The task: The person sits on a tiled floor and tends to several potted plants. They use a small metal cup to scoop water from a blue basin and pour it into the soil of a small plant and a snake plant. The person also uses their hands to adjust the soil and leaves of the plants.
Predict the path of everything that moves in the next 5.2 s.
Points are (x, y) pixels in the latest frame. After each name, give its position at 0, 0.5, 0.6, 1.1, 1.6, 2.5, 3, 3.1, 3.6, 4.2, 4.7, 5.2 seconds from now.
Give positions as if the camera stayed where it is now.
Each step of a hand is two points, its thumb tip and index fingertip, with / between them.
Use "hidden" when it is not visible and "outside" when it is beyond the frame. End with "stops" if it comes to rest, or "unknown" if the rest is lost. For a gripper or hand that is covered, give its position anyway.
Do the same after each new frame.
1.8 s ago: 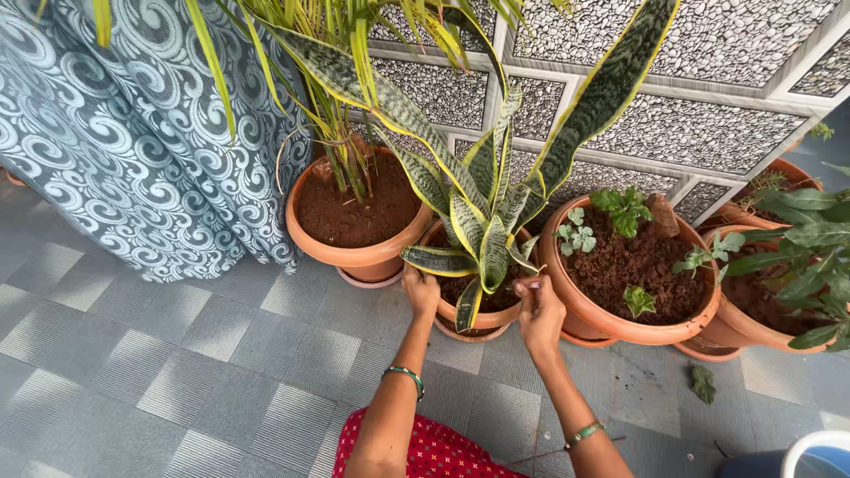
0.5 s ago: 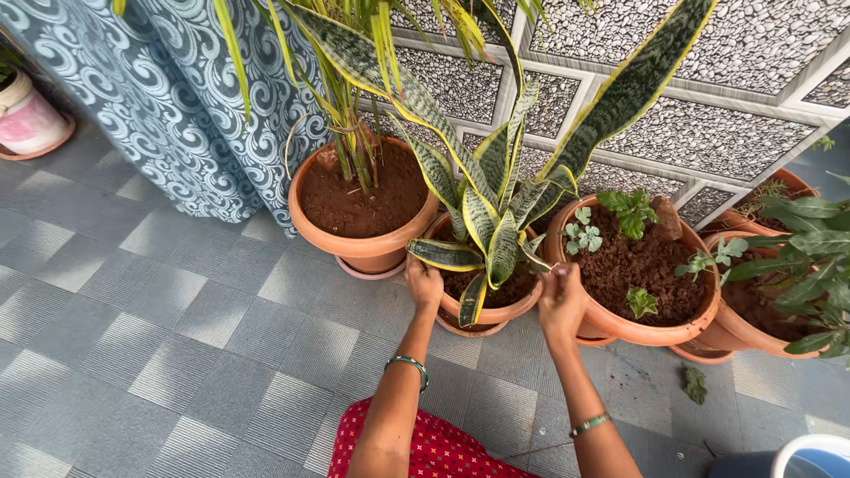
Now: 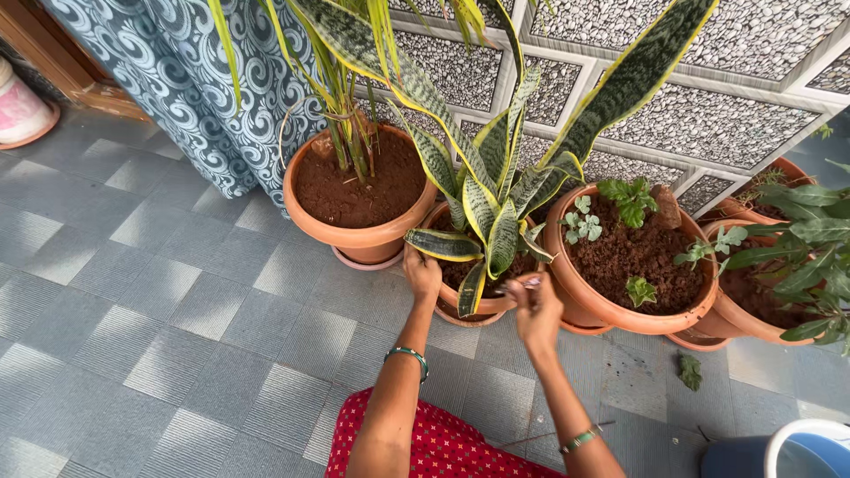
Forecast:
snake plant in terracotta pot: (478, 262) (478, 262) (478, 262) (478, 262) (478, 262) (478, 262) (477, 259) (475, 260) (473, 284) (472, 278) stops
thin pink-handled digging tool: (523, 284) (525, 283) (531, 283) (552, 250) (546, 257) (563, 254) (576, 271) (575, 274) (578, 301) (552, 272) (559, 277) (567, 290)
left hand: (425, 242)/(419, 232) (424, 242)/(418, 232) (424, 244)/(418, 231) (426, 245)/(416, 233) (426, 244)/(418, 233) (425, 243)/(415, 230) (454, 293)/(477, 288) (449, 291)/(474, 288) (412, 256)/(435, 278) (403, 274)/(411, 277) (407, 270)/(405, 277) (432, 281)/(406, 288)
right hand: (514, 281)/(518, 281) (519, 280)/(520, 281) (522, 280)/(527, 281) (544, 263)/(544, 249) (533, 268)/(533, 257) (550, 258)/(553, 250) (581, 265)/(583, 266) (579, 268)/(581, 267) (592, 299)/(589, 296) (544, 269)/(547, 271) (559, 271)/(561, 272) (571, 284)/(575, 284)

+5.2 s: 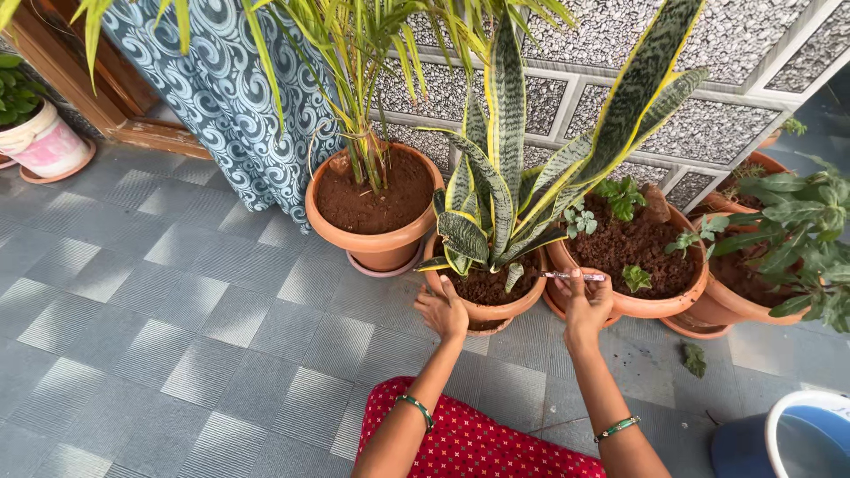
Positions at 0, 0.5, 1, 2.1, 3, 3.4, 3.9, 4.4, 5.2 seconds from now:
thin pink-handled digging tool: (572, 276) (525, 291) (536, 294) (552, 274) (539, 284) (541, 281) (530, 269) (553, 261) (529, 277)
left hand: (446, 279)/(421, 288) (431, 282)/(422, 285) (431, 277)/(422, 284) (440, 269)/(425, 270) (430, 249)/(423, 246) (430, 249)/(426, 241) (430, 249)/(426, 249) stops
right hand: (576, 270)/(579, 270) (525, 287)/(527, 287) (535, 289)/(537, 288) (545, 276)/(549, 274) (528, 280)/(530, 281) (530, 275)/(532, 276) (516, 268)/(521, 268) (543, 257)/(547, 258) (519, 274)/(521, 276)

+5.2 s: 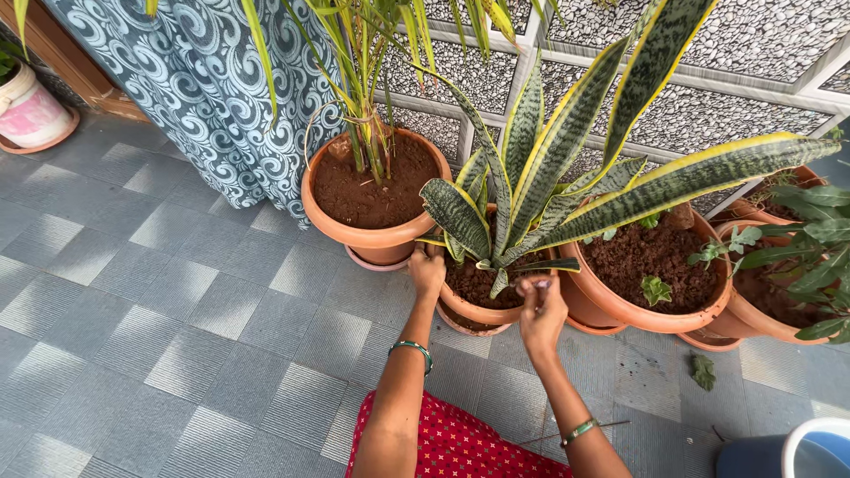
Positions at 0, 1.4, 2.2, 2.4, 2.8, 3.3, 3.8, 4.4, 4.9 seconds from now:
thin pink-handled digging tool: (538, 285) (551, 287) (543, 282) (543, 278) (536, 281) (554, 264) (556, 281) (568, 278) (577, 275)
left hand: (438, 249)/(431, 247) (437, 248)/(431, 243) (438, 245)/(433, 246) (437, 251)/(432, 243) (439, 246)/(434, 245) (438, 247)/(432, 247) (436, 248)/(430, 242) (427, 282)/(425, 292) (453, 302)/(484, 305)
right hand: (527, 282)/(529, 284) (547, 283)/(549, 282) (534, 277)/(540, 279) (540, 273)/(542, 273) (530, 282)/(537, 280) (552, 263)/(558, 263) (546, 283)/(550, 279) (553, 291)/(553, 283) (585, 272)/(582, 270)

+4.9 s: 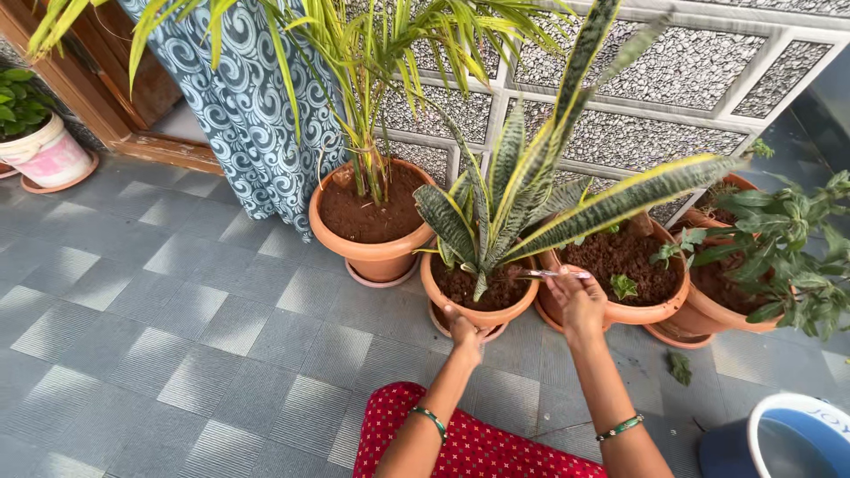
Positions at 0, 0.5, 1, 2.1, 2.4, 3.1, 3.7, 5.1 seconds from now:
thin pink-handled digging tool: (559, 274) (566, 274) hidden (545, 275) (542, 243) (532, 261) (522, 276) hidden
left hand: (452, 308)/(481, 310) (432, 285)/(456, 304) (423, 278)/(421, 285) (429, 276)/(422, 272) stops
right hand: (566, 270)/(564, 269) (556, 271)/(557, 265) (544, 270)/(545, 258) (542, 276)/(547, 262) (532, 248)/(539, 246) (531, 266)/(537, 246) (532, 270)/(530, 261) (536, 263)/(545, 239)

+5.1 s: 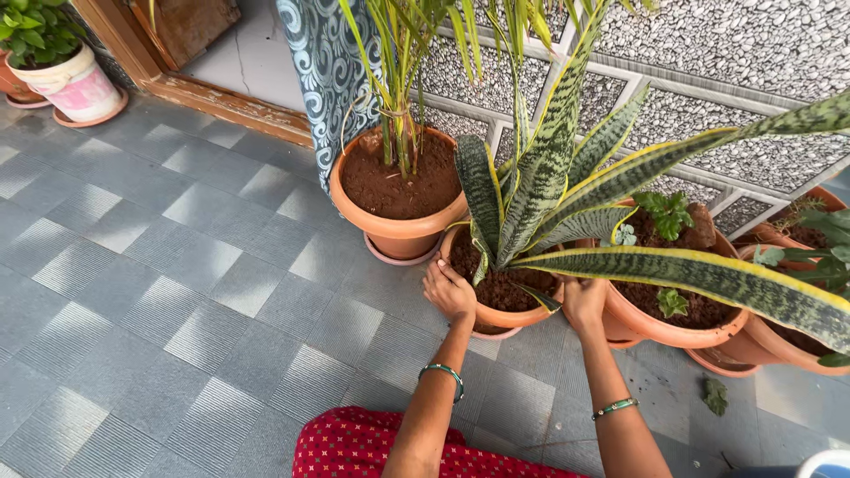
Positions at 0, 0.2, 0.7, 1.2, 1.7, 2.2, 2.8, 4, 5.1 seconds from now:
thin pink-handled digging tool: hidden hidden hidden hidden hidden hidden hidden (521, 290) (561, 285)
right hand: (565, 265)/(580, 240) (558, 264)/(569, 243) (572, 266)/(576, 242) (570, 264)/(569, 255) (575, 269)/(572, 260) (577, 270)/(579, 265) (608, 272)/(618, 263) (517, 291)/(520, 288) (580, 270)/(581, 264)

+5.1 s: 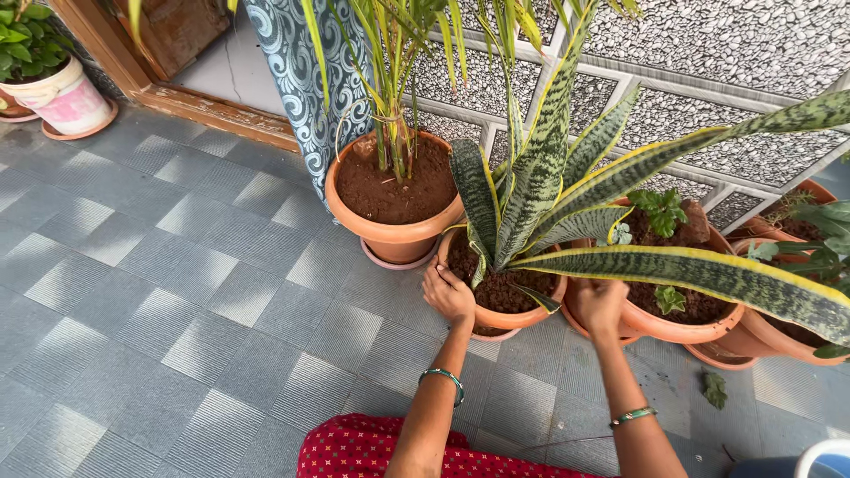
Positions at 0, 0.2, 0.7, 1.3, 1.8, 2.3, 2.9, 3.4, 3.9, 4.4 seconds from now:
thin pink-handled digging tool: (559, 284) (565, 283) hidden hidden hidden hidden hidden hidden (606, 296) (606, 296)
left hand: (441, 267)/(437, 257) (443, 267)/(438, 256) (443, 268)/(437, 257) (443, 269)/(437, 258) (443, 267)/(436, 256) (444, 269)/(436, 256) (443, 269)/(437, 256) (446, 268)/(439, 258) (463, 287)/(444, 288) (596, 366)/(589, 370)
right hand: (577, 268)/(578, 261) (580, 278)/(585, 266) (575, 270)/(576, 256) (576, 268)/(582, 236) (553, 271)/(552, 263) (561, 266)/(564, 245) (570, 267)/(583, 257) (582, 285)/(596, 273) (671, 342)/(672, 329) outside

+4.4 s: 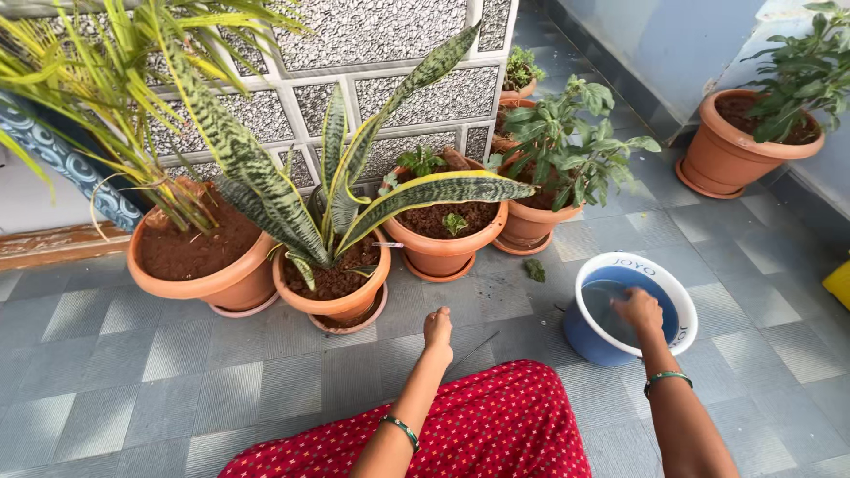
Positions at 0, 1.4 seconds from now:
left hand: (447, 305)/(446, 312) (474, 307)/(478, 309)
right hand: (605, 299)/(622, 286) (612, 313)/(630, 306)

